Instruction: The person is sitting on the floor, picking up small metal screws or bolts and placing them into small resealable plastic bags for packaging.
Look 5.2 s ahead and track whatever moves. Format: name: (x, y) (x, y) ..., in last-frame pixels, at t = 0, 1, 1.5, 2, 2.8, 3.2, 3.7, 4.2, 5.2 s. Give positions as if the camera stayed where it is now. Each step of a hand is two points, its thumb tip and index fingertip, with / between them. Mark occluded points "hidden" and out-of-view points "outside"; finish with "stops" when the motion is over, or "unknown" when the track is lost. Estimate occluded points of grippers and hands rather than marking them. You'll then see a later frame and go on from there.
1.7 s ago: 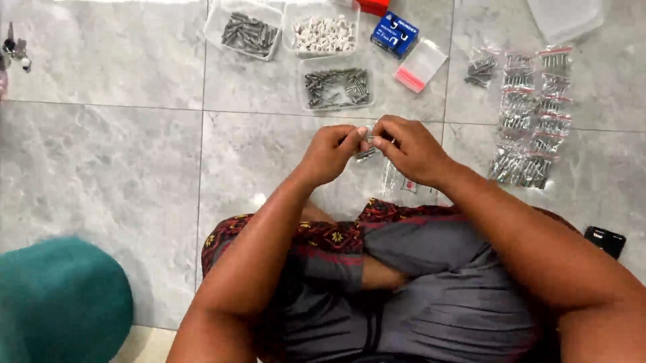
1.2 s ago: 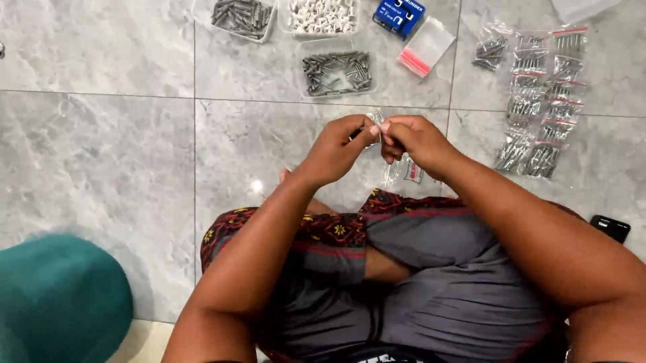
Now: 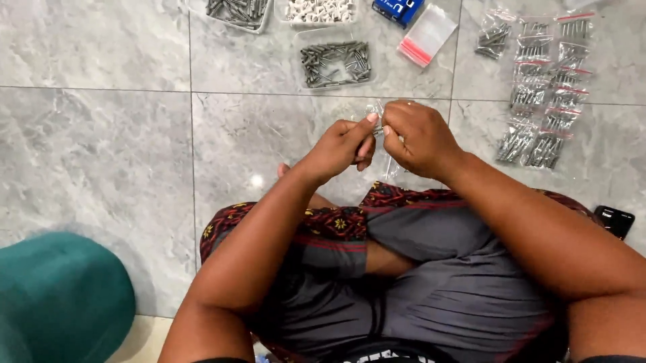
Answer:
left hand: (373, 115)/(362, 157) (375, 116)/(377, 145) (378, 121)/(377, 131) (380, 117)/(375, 138) (368, 114)/(365, 146) (370, 114)/(367, 137) (374, 118)/(374, 137) (368, 111)/(367, 141) (376, 133)/(378, 131)

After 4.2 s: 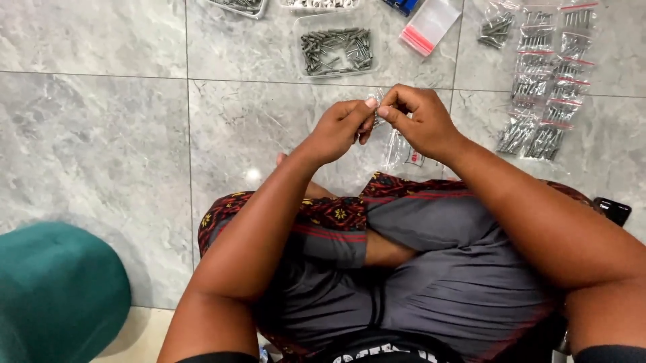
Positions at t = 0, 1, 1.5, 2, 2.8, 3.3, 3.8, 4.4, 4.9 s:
small metal screw: (376, 110) (385, 113) (383, 109) (379, 110) (380, 106) (380, 108) (377, 113) (385, 131) (360, 168)
left hand: (370, 99)/(369, 130) (377, 122)/(379, 120) (373, 110)/(378, 121) (371, 110)/(374, 127) (372, 106)/(375, 111) (374, 110)/(374, 121) (372, 112)/(372, 129) (381, 136)/(382, 127) (351, 169)/(358, 179)
right hand: (382, 108)/(385, 118) (386, 100)/(396, 129) (387, 104)/(391, 112) (385, 103)/(389, 124) (388, 103)/(387, 111) (387, 103)/(391, 126) (382, 110)/(385, 123) (390, 123)/(394, 141) (371, 171)/(371, 169)

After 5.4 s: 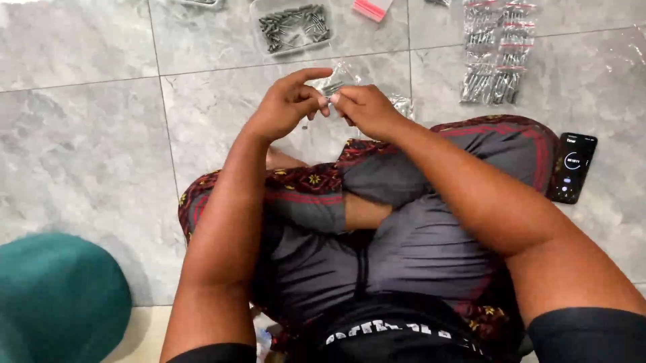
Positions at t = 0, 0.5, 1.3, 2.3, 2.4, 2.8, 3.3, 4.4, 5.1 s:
small metal screw: (329, 100) (330, 101) (329, 100) (331, 98) (331, 97) (337, 104) (335, 107) (341, 85) (337, 90)
left hand: (323, 104)/(330, 73) (323, 105)/(328, 98) (324, 103)/(327, 100) (328, 104)/(332, 92) (327, 103)/(334, 89) (334, 107)/(335, 91) (327, 102)/(329, 121) (330, 81)/(333, 103) (328, 73)/(327, 115)
right hand: (337, 100)/(344, 117) (340, 102)/(346, 117) (338, 102)/(342, 114) (336, 102)/(341, 116) (335, 102)/(339, 115) (342, 102)/(345, 115) (343, 104)/(343, 116) (349, 80)/(351, 98) (338, 80)/(348, 95)

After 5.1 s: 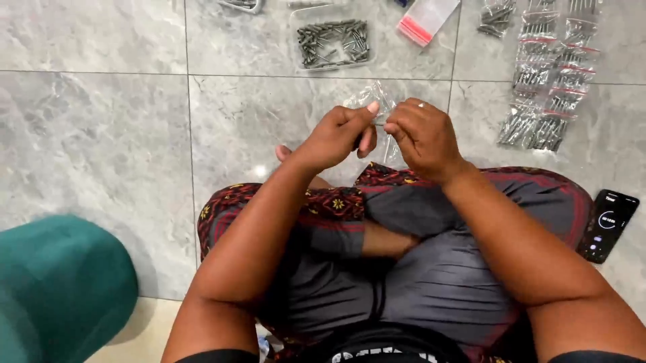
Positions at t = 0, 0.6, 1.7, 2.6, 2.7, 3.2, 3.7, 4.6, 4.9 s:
left hand: (373, 107)/(365, 151) (372, 111)/(367, 148) (377, 113)/(372, 133) (372, 114)/(366, 147) (378, 116)/(373, 136) (377, 117)/(377, 142) (372, 110)/(374, 138) (377, 119)/(374, 128) (368, 110)/(368, 137)

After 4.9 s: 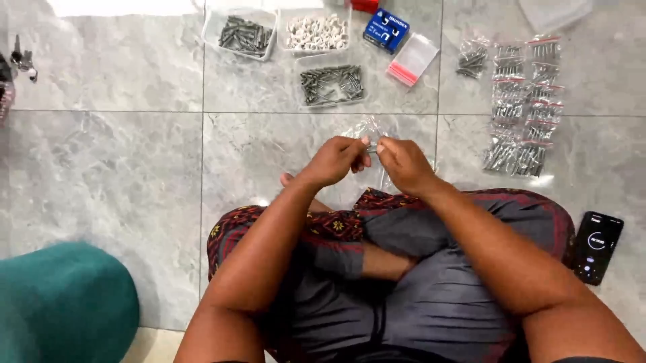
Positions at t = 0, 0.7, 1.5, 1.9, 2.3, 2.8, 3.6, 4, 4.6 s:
small metal screw: (372, 147) (360, 140) (360, 138) (366, 131) (368, 118) (371, 118) (369, 115) (373, 127) (369, 127)
left hand: (366, 141)/(367, 165) (357, 134)/(353, 158) (354, 130)/(357, 145) (359, 132)/(360, 149) (367, 132)/(362, 139) (370, 132)/(365, 136) (367, 124)/(365, 140) (366, 128)/(365, 134) (364, 126)/(364, 140)
right hand: (381, 145)/(385, 161) (368, 138)/(373, 145) (366, 137)/(370, 146) (372, 126)/(372, 143) (367, 108)/(362, 109) (369, 112)/(363, 106) (372, 108)/(367, 115) (375, 119)/(374, 136) (377, 121)/(370, 117)

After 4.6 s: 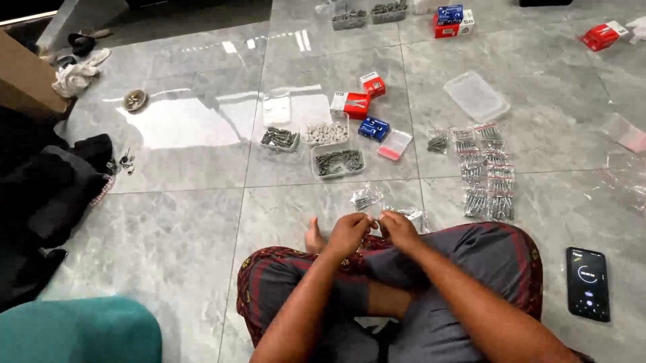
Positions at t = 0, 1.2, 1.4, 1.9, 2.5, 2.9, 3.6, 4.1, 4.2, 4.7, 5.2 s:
small metal screw: (376, 222) (375, 224) (373, 224) (372, 226) (372, 227) (374, 233) (373, 225) (368, 204) stops
left hand: (372, 218)/(373, 231) (371, 222)/(367, 230) (366, 217)/(372, 238) (366, 222)/(369, 241) (365, 225)/(368, 237) (368, 227)/(368, 238) (365, 224)/(363, 228) (360, 204)/(362, 213) (361, 202)/(362, 207) (360, 202)/(364, 216) (362, 201)/(365, 219)
right hand: (382, 217)/(378, 218) (380, 221)/(381, 231) (380, 217)/(384, 230) (379, 222)/(380, 234) (376, 228)/(375, 229) (376, 232)/(375, 237) (379, 221)/(380, 230) (374, 202)/(377, 214) (375, 200)/(375, 208) (371, 201)/(373, 211) (370, 196)/(373, 207)

